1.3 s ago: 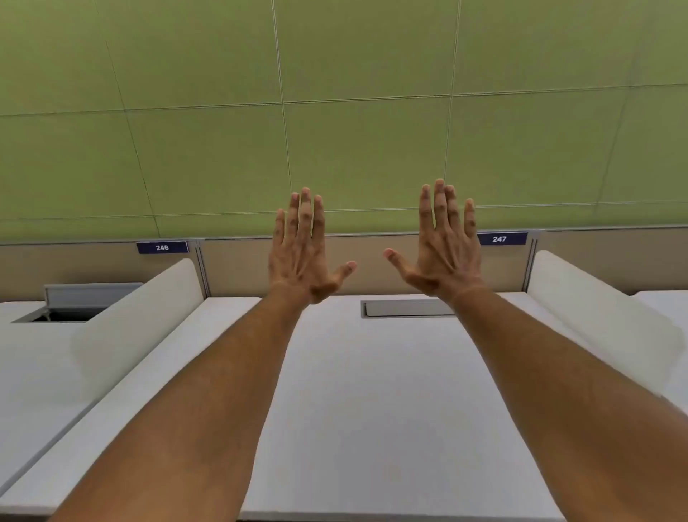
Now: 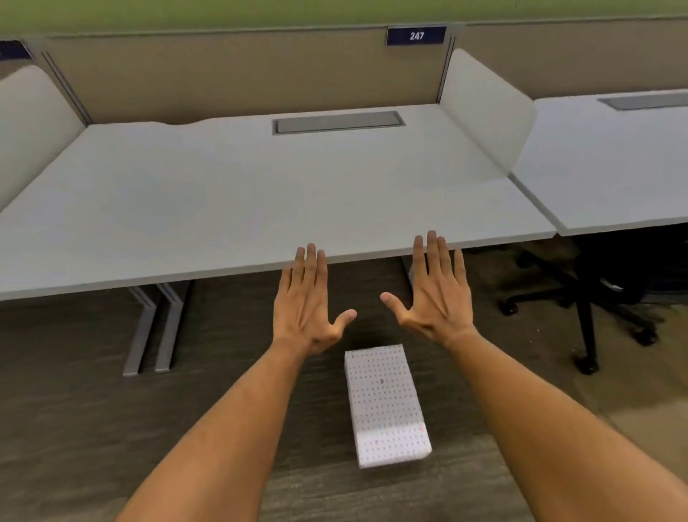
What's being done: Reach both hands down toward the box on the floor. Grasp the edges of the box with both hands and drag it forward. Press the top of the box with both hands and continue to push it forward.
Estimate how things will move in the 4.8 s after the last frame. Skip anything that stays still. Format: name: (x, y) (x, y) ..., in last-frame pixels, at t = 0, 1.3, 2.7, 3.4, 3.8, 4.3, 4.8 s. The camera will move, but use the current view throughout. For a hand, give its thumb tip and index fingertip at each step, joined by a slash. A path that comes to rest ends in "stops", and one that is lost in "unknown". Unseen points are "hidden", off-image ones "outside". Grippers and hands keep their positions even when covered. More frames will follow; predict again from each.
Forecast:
white box with pink heart pattern: (386, 405) (386, 405) (383, 391) (380, 326) (376, 314) stops
left hand: (360, 312)/(320, 253) (375, 434)/(359, 417) (352, 400)/(353, 397) (354, 330)/(355, 329) (349, 317)/(350, 316) (348, 316)/(348, 314) (355, 314)/(343, 304)
right hand: (386, 295)/(427, 238) (413, 415)/(424, 399) (410, 389)/(411, 388) (404, 323)/(405, 322) (397, 307)/(398, 306) (395, 307)/(396, 306) (390, 312)/(397, 297)

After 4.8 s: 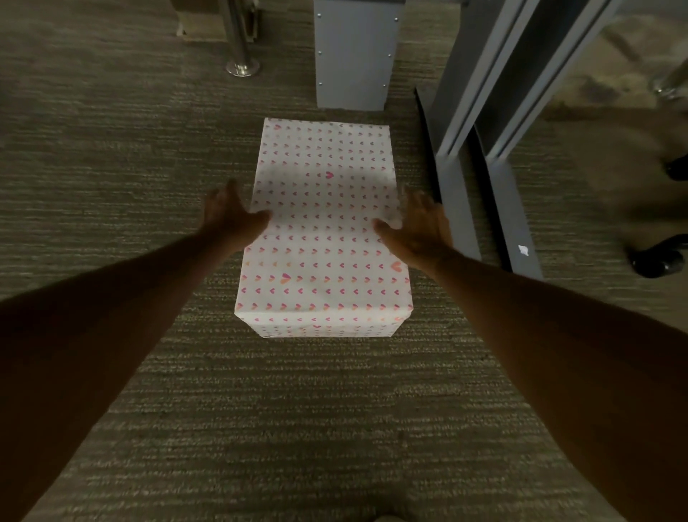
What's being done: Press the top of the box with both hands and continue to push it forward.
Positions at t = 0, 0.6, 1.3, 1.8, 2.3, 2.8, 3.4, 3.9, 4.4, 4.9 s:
white box with pink heart pattern: (325, 222) (325, 222) (325, 222) (325, 222) (325, 222) (327, 225) (371, 194) (399, 187) (400, 191) (404, 196)
left hand: (271, 212)/(241, 182) (306, 202)/(270, 122) (305, 215)/(270, 136) (311, 210)/(272, 134) (270, 223)/(256, 188) (255, 215)/(251, 208) (304, 178)/(299, 172) (335, 174)/(332, 168) (336, 177)/(332, 172) (392, 215)/(370, 148)
right hand: (372, 219)/(401, 183) (352, 212)/(385, 144) (351, 213)/(385, 146) (350, 211)/(384, 142) (373, 215)/(383, 183) (388, 210)/(397, 199) (427, 176)/(431, 175) (448, 167)/(452, 163) (452, 169)/(458, 164) (420, 201)/(460, 156)

